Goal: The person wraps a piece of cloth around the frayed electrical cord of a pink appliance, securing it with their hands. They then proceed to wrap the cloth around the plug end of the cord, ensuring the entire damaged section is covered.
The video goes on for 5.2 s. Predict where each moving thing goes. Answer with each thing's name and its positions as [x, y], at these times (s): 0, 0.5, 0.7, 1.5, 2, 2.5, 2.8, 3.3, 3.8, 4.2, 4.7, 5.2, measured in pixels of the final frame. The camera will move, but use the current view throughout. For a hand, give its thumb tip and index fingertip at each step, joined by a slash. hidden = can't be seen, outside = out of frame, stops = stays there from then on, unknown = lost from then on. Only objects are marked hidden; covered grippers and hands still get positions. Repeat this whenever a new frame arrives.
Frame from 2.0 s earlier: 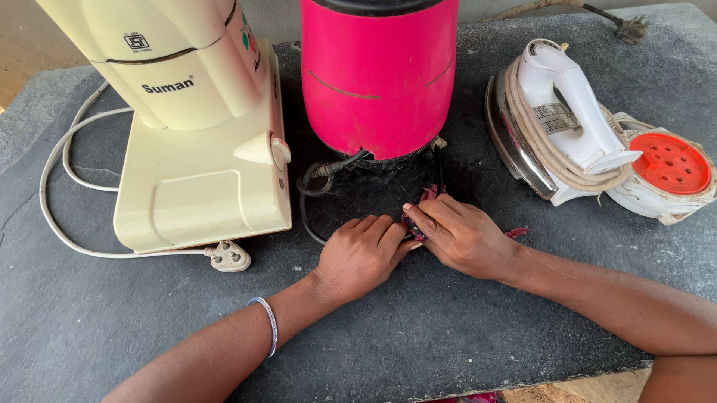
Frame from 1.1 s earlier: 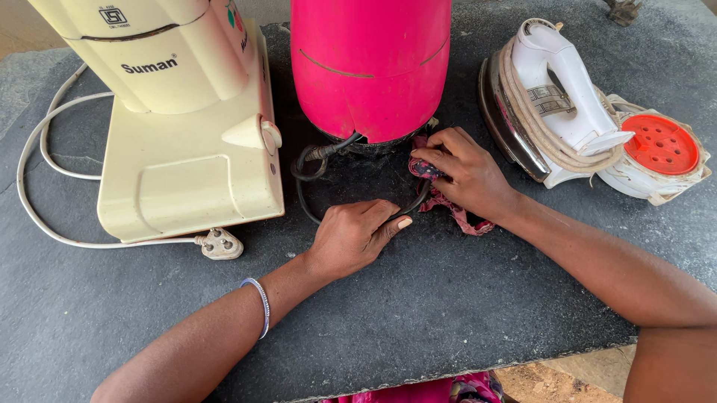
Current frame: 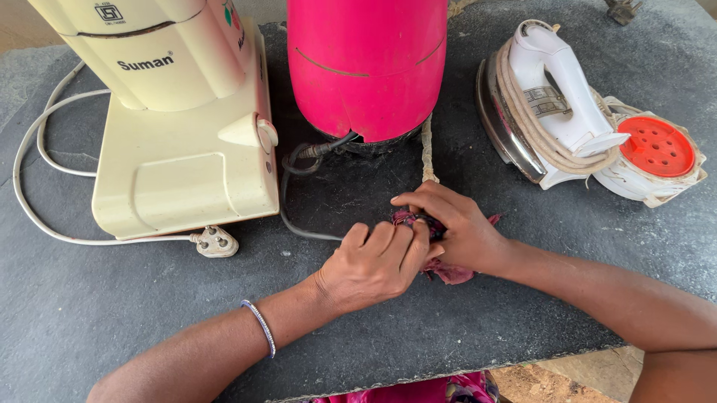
black power cord with beige wrapping and plug: [428, 168] [412, 176] [417, 173] [437, 98] [429, 102] [426, 108] [459, 76] [391, 156] [403, 146] [398, 158] [402, 161] [401, 151]
pink and navy patterned rag: [426, 229] [463, 166] [458, 162] [470, 138] [452, 122] [446, 133] [467, 195] [416, 142] [432, 134] [430, 142] [430, 134] [453, 182]
left hand: [428, 250]/[412, 227] [396, 182]/[365, 203] [397, 186]/[378, 202] [311, 141]/[329, 173] [314, 136]/[331, 175] [424, 148]/[449, 109] [444, 132]/[445, 77] [397, 164]/[387, 110] [383, 158]/[389, 138] [395, 167]/[397, 147] [388, 163]/[383, 174] [366, 149]/[364, 181]
right hand: [408, 245]/[399, 202] [466, 125]/[461, 121] [463, 129]/[456, 117] [496, 112]/[499, 86] [422, 127]/[456, 81] [431, 121]/[435, 90] [423, 137]/[426, 109] [403, 159]/[391, 135] [416, 150]/[425, 108] [402, 166]/[404, 140] [406, 156]/[407, 133] [419, 156]/[413, 125]

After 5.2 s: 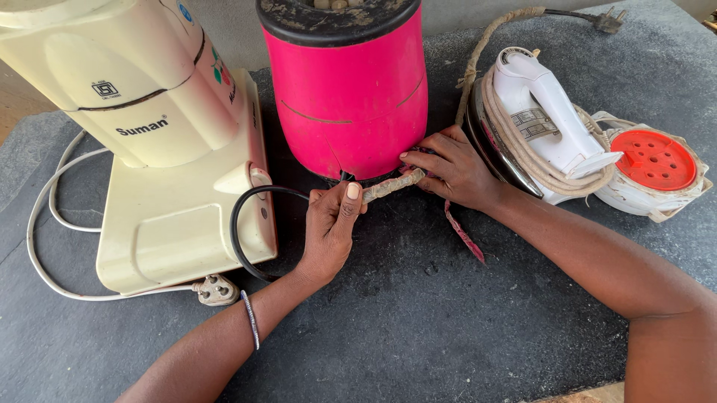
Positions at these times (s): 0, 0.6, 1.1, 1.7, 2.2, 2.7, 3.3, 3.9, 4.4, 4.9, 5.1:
black power cord with beige wrapping and plug: [392, 185] [312, 203] [379, 185] [343, 146] [349, 141] [308, 170] [387, 181] [393, 186] [393, 182] [284, 245] [286, 234]
pink and navy patterned rag: [448, 209] [406, 189] [425, 159] [434, 159] [432, 160] [421, 163] [421, 149] [436, 139] [436, 135] [399, 200] [398, 196]
left hand: [356, 189]/[358, 218] [401, 220]/[390, 187] [352, 202]/[343, 179] [258, 161]/[233, 157] [259, 184]/[240, 116] [381, 210]/[391, 165] [376, 192]/[366, 190] [368, 187]/[351, 214] [361, 187]/[356, 175] [396, 241]/[382, 206] [394, 231]/[368, 242]
right hand: [413, 186]/[402, 158] [402, 195]/[389, 188] [410, 169]/[401, 159] [429, 144]/[423, 128] [428, 146]/[423, 127] [406, 177]/[404, 161] [405, 174]/[401, 151] [412, 153]/[418, 134] [415, 149]/[418, 133] [398, 208]/[392, 205] [400, 202]/[382, 200]

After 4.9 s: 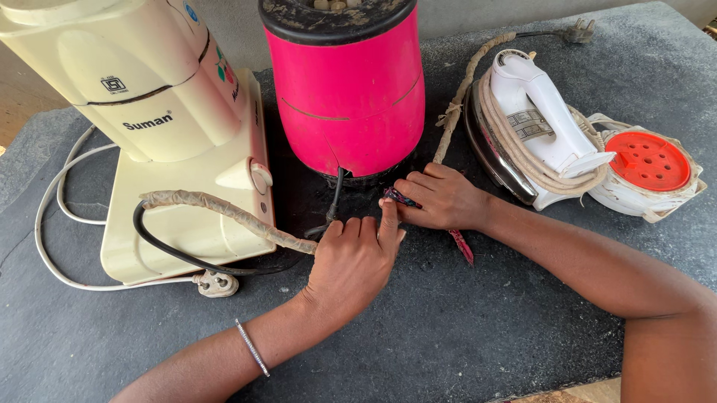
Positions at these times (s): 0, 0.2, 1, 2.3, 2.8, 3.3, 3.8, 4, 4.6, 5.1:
black power cord with beige wrapping and plug: [286, 240] [288, 229] [273, 199] [267, 224] [256, 209] [256, 192] [254, 193] [250, 180] [234, 187] [231, 181]
pink and navy patterned rag: [400, 198] [399, 194] [420, 157] [409, 182] [399, 182] [428, 164] [426, 159] [424, 152] [399, 185] [415, 169]
left hand: [396, 238]/[383, 203] [395, 228]/[369, 238] [375, 204]/[354, 226] [406, 230]/[392, 202] [392, 216]/[369, 226] [387, 220]/[368, 218] [391, 220]/[378, 209] [377, 205]/[382, 187] [391, 219]/[379, 190] [368, 195]/[362, 180]
right hand: [399, 205]/[394, 203] [401, 200]/[383, 197] [402, 179]/[403, 163] [400, 190]/[396, 183] [390, 196]/[387, 187] [405, 165]/[409, 154] [407, 165]/[411, 154] [407, 163]/[410, 153] [389, 192]/[396, 190] [407, 188]/[402, 151]

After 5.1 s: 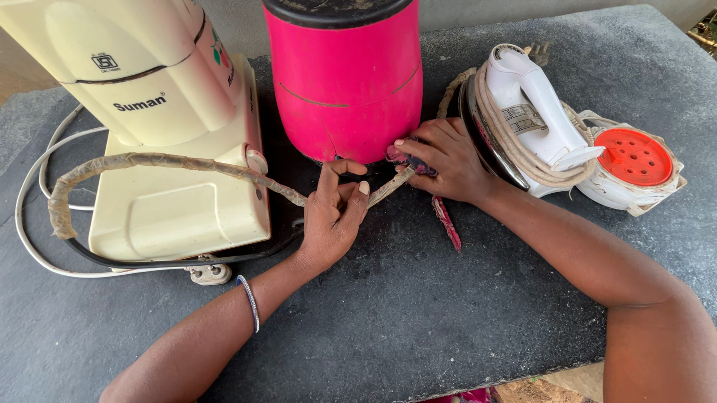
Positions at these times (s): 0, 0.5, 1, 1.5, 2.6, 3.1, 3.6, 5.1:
black power cord with beige wrapping and plug: [224, 169] [224, 170] [216, 171] [223, 172] [194, 213] [188, 224] [176, 235] [168, 216]
pink and navy patterned rag: [410, 161] [403, 160] [422, 146] [422, 141] [409, 158] [398, 179] [408, 165] [390, 184]
left hand: [364, 187]/[358, 172] [392, 208]/[375, 200] [377, 195]/[368, 191] [378, 198]/[369, 190] [400, 232]/[376, 241] [395, 228]/[374, 230] [395, 225]/[374, 228] [373, 209]/[366, 174]
right hand: [402, 181]/[398, 143] [401, 180]/[388, 162] [403, 175]/[415, 133] [411, 166]/[408, 142] [390, 175]/[399, 161] [396, 192]/[389, 183] [390, 184]/[400, 168] [387, 208]/[385, 187]

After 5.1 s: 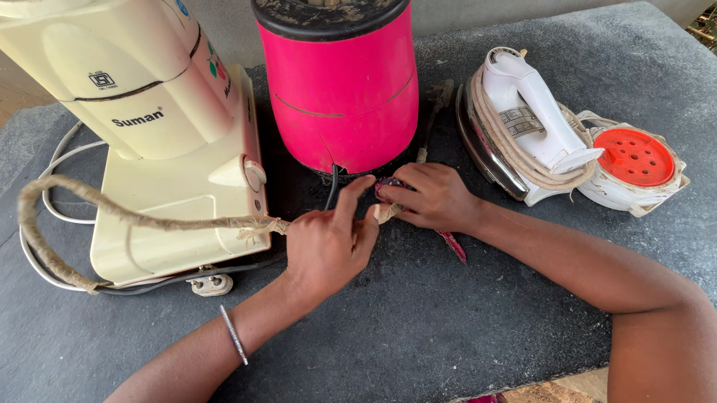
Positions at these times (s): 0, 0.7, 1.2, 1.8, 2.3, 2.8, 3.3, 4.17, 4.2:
black power cord with beige wrapping and plug: [168, 225] [168, 161] [172, 156] [154, 149] [150, 151] [142, 132] [147, 139] [157, 139] [157, 139]
pink and navy patterned rag: [389, 187] [394, 193] [402, 171] [387, 197] [404, 178] [390, 179] [404, 193] [415, 192] [408, 193]
left hand: [372, 212]/[364, 178] [370, 215]/[372, 186] [382, 211]/[376, 179] [383, 228]/[362, 228] [370, 238]/[346, 240] [391, 212]/[375, 202] [404, 220]/[389, 212] [397, 215]/[392, 208] [397, 216]/[392, 208]
right hand: [387, 211]/[384, 190] [387, 213]/[391, 201] [393, 196]/[394, 172] [391, 207]/[382, 198] [405, 212]/[395, 180] [397, 195]/[384, 185] [415, 213]/[408, 197] [417, 213]/[410, 186] [415, 218]/[406, 190]

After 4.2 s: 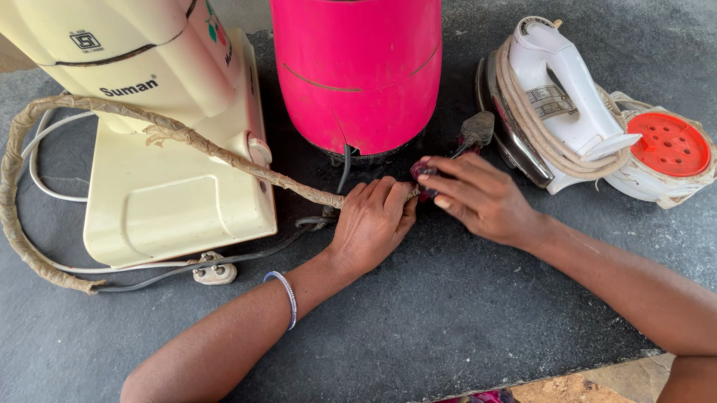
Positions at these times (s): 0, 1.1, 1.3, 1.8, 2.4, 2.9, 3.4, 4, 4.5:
black power cord with beige wrapping and plug: [146, 114] [149, 117] [148, 114] [150, 113] [151, 112] [151, 110] [154, 112] [160, 108] [163, 97]
pink and navy patterned rag: [425, 179] [444, 166] [438, 172] [441, 165] [466, 156] [477, 161] [463, 127] [456, 179] [456, 179]
left hand: [410, 202]/[405, 194] [415, 202]/[409, 191] [424, 209]/[401, 209] [424, 213]/[429, 208] [429, 217]/[428, 209] [433, 217]/[428, 213] [435, 217]/[428, 211] [431, 196]/[432, 226] [452, 222]/[449, 184]
right hand: [430, 206]/[422, 176] [452, 165]/[448, 144] [451, 177]/[448, 166] [448, 180]/[440, 169] [480, 144]/[471, 125] [502, 129]/[481, 113] [479, 146]/[461, 136] [526, 125]/[480, 129] [467, 166]/[455, 176]

